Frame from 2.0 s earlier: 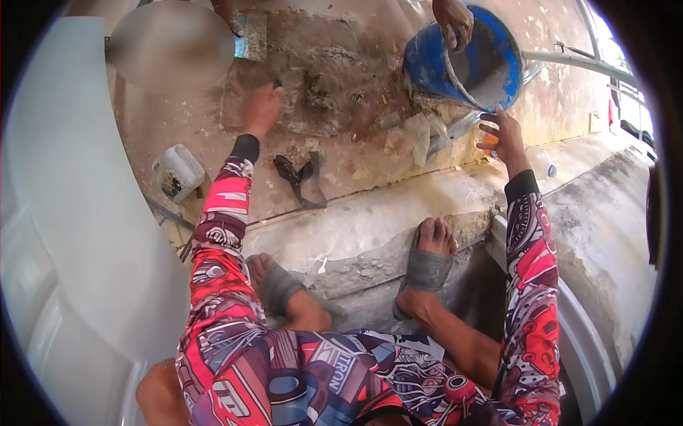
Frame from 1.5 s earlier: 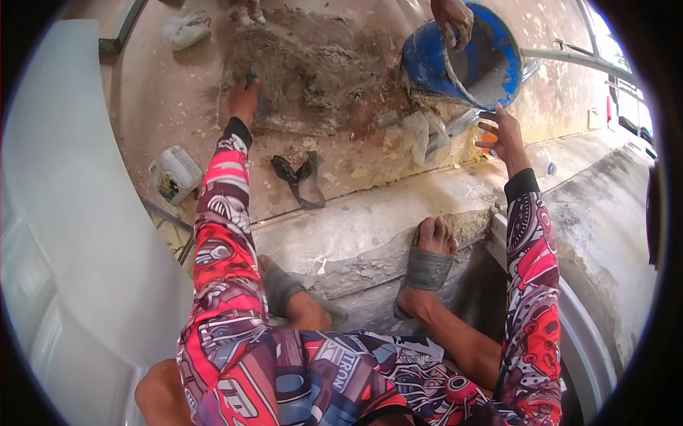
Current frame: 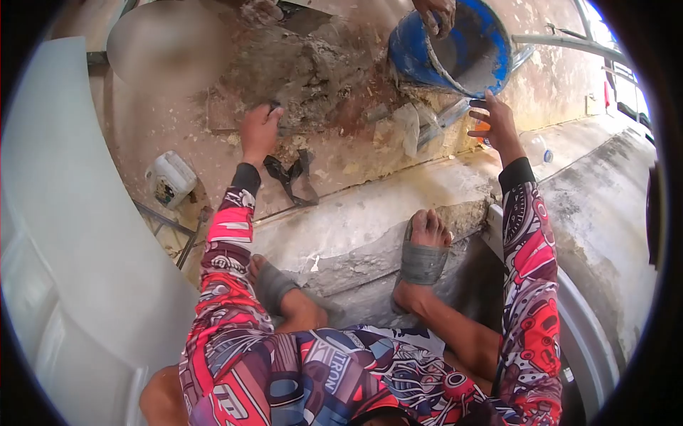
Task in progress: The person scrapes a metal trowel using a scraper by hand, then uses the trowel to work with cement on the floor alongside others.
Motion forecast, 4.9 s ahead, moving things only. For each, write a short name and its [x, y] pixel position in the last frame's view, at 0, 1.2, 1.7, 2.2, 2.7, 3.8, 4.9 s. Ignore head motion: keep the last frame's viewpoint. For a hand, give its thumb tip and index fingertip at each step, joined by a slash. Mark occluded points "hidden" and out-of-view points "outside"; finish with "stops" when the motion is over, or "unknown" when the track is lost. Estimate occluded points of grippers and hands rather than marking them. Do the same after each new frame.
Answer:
wide blue metal trowel: [277, 113] [298, 90] [312, 120] [342, 102] [298, 87] [311, 99] [311, 75]
left hand: [278, 115]/[273, 118] [304, 98]/[304, 98] [308, 131]/[312, 136] [337, 105]/[340, 99] [300, 89]/[306, 97] [322, 113]/[317, 115] [315, 93]/[313, 93]

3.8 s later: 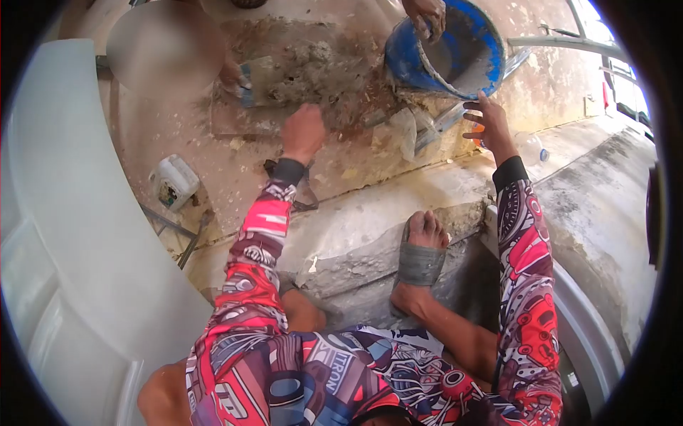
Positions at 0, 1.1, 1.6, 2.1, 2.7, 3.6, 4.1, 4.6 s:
wide blue metal trowel: [309, 104] [310, 81] [335, 62] [335, 80] [334, 96] [303, 112] [319, 144] [317, 105]
left hand: [320, 118]/[315, 120] [314, 99]/[312, 99] [340, 75]/[337, 74] [368, 39]/[370, 38] [337, 86]/[335, 88] [297, 123]/[299, 129] [319, 155]/[322, 156] [308, 103]/[312, 105]

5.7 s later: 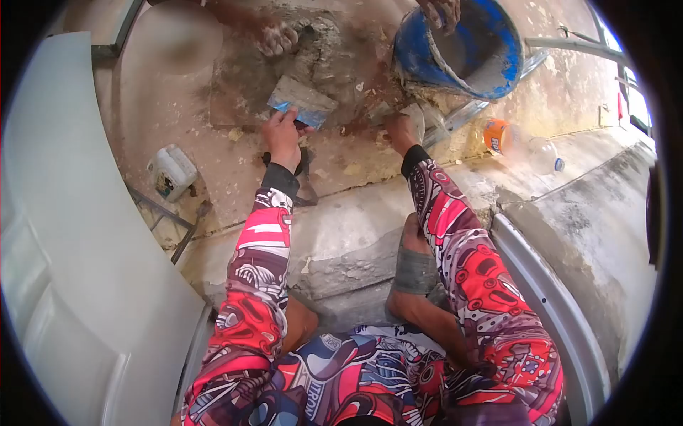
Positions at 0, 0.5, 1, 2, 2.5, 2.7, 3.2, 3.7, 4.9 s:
small red scraper: [378, 112] [358, 104] [351, 101] [331, 108] [324, 105] [320, 102] [326, 102] [341, 93] [308, 90]
left hand: [293, 107]/[298, 114] [300, 107]/[303, 113] [302, 109]/[305, 115] [306, 112]/[311, 112] [304, 117]/[309, 124] [302, 120]/[306, 129] [294, 109]/[299, 121] [293, 115]/[296, 129] [305, 107]/[299, 116]
right hand: [383, 130]/[389, 123] [364, 106]/[371, 108] [356, 105]/[359, 101] [336, 107]/[339, 101] [330, 101]/[336, 99] [326, 99]/[333, 96] [333, 98]/[340, 96] [345, 90]/[348, 87] [316, 88]/[320, 85]

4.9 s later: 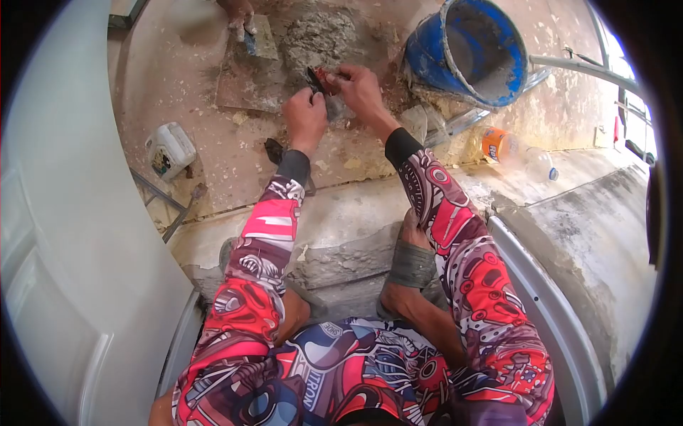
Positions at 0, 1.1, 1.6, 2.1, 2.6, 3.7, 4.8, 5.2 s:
wide blue metal trowel: [323, 96] [319, 97] [318, 95] [320, 92] [296, 105] [287, 92] [303, 86] [315, 97]
small red scraper: [322, 80] [324, 83] [333, 83] [339, 83] [365, 95] [313, 111] [313, 88] [340, 82]
left hand: [319, 94]/[312, 103] [319, 101]/[311, 111] [310, 103]/[304, 112] [315, 106]/[306, 116] [295, 114]/[301, 103] [303, 107]/[297, 105] [307, 104]/[303, 109] [311, 116]/[302, 124]
right hand: [331, 78]/[334, 76] [326, 82]/[331, 81] [336, 82]/[337, 82] [341, 80]/[343, 81] [367, 90]/[374, 92] [329, 110]/[329, 108] [322, 91]/[324, 84] [347, 80]/[352, 77]

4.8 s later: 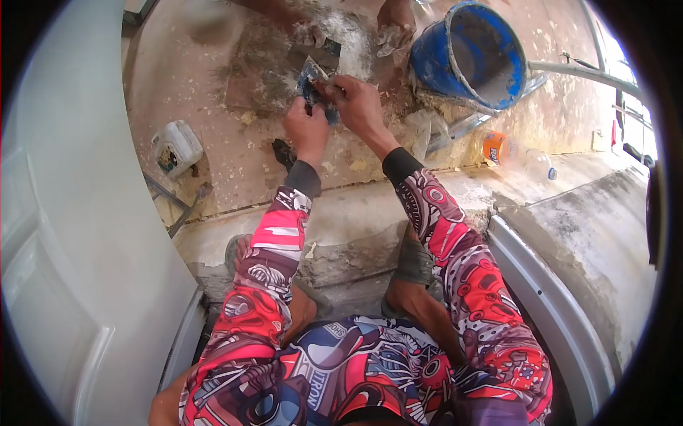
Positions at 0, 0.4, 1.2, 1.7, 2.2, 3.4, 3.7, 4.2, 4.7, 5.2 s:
wide blue metal trowel: [314, 87] [325, 98] [320, 99] [319, 98] [306, 92] [332, 105] [322, 78] [298, 99] [308, 109] [296, 112]
small red scraper: [324, 89] [349, 84] [358, 84] [339, 94] [372, 99] [360, 110] [360, 107] [382, 116] [390, 115] [380, 119]
left hand: [317, 105]/[314, 110] [321, 116]/[313, 123] [318, 115]/[310, 125] [322, 114]/[313, 124] [306, 112]/[300, 122] [314, 116]/[325, 103] [309, 93]/[313, 83] [290, 108]/[287, 116] [298, 119]/[296, 118] [288, 124]/[289, 115]
right hand: [333, 92]/[335, 86] [356, 82]/[360, 80] [362, 84]/[366, 86] [344, 94]/[346, 91] [375, 95]/[370, 98] [374, 119]/[360, 107] [384, 114]/[374, 104] [397, 123]/[394, 118] [401, 125]/[395, 120] [435, 109]/[432, 91]

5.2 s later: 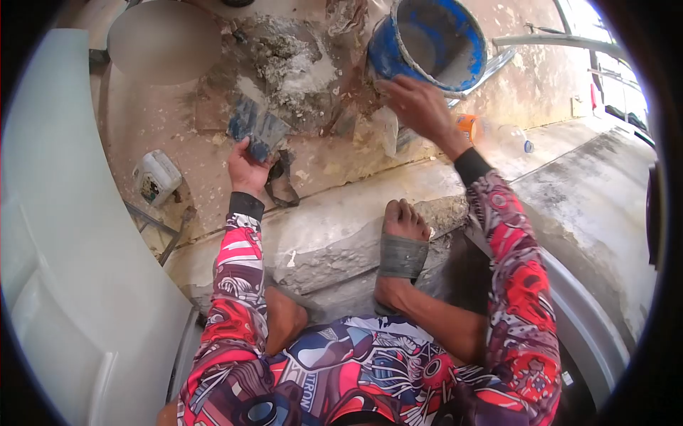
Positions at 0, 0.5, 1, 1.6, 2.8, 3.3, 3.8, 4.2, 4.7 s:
wide blue metal trowel: [257, 127] [270, 121] [267, 135] [267, 177] [273, 171] [273, 170] [275, 171] [275, 170] [286, 160]
left hand: [251, 140]/[252, 131] [269, 134]/[271, 132] [263, 146]/[266, 145] [265, 192]/[263, 190] [274, 183]/[276, 179] [272, 179]/[275, 178] [278, 179]/[280, 180] [275, 181]/[279, 182] [284, 169]/[286, 170]
right hand: [388, 101]/[382, 84] [514, 57]/[501, 35] [468, 41]/[441, 37] [400, 68]/[400, 66] [409, 64]/[408, 63] [405, 50]/[405, 51] [404, 68]/[404, 68] [399, 55]/[397, 54] [422, 32]/[430, 36]

